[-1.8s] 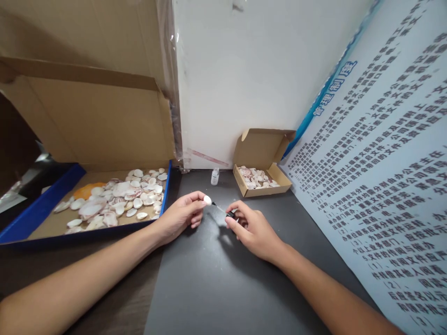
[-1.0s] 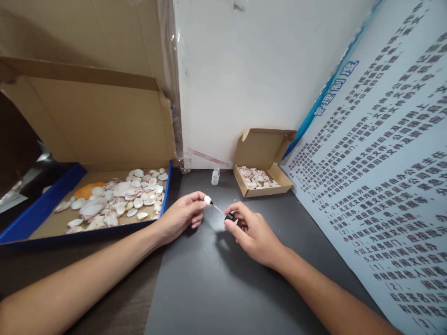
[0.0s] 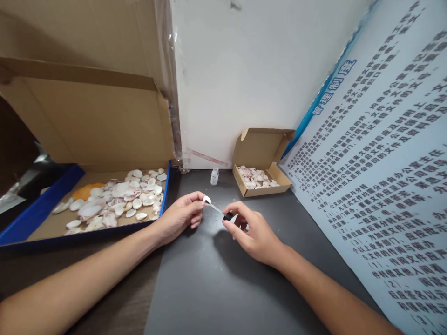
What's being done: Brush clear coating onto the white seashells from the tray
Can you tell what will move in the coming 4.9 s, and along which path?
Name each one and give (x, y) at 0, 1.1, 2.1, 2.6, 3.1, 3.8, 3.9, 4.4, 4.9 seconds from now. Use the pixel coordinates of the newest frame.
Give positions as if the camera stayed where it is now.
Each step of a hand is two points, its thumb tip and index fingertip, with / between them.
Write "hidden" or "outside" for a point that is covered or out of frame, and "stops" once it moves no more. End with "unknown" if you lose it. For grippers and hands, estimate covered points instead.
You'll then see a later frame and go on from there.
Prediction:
black-capped applicator brush: (220, 211) (218, 205) (219, 205) (220, 202) (218, 199) (217, 203) (217, 202) (217, 202) (220, 196)
right hand: (226, 224)/(224, 217) (221, 212)/(222, 209) (223, 207)/(221, 206) (223, 204)/(223, 201) (224, 202)/(215, 204) (221, 207)/(214, 208) (222, 205)/(215, 207) (222, 204)/(216, 207) (219, 205)/(220, 206)

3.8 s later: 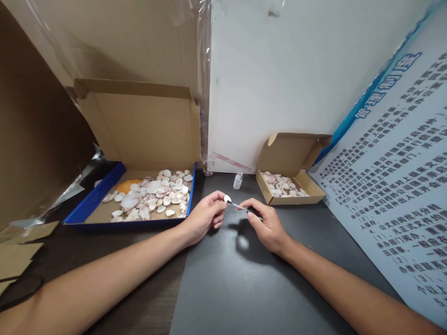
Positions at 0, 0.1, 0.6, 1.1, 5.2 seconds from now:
small white seashell: (227, 199) (227, 200) (227, 200) (233, 204) (238, 208)
left hand: (231, 203)/(226, 203) (232, 203)/(226, 203) (232, 204)/(226, 204) (237, 206)/(232, 209) (225, 219)/(224, 221)
right hand: (246, 213)/(238, 213) (247, 211)/(240, 212) (247, 210)/(240, 212) (244, 210)/(245, 212) (234, 215)/(236, 208)

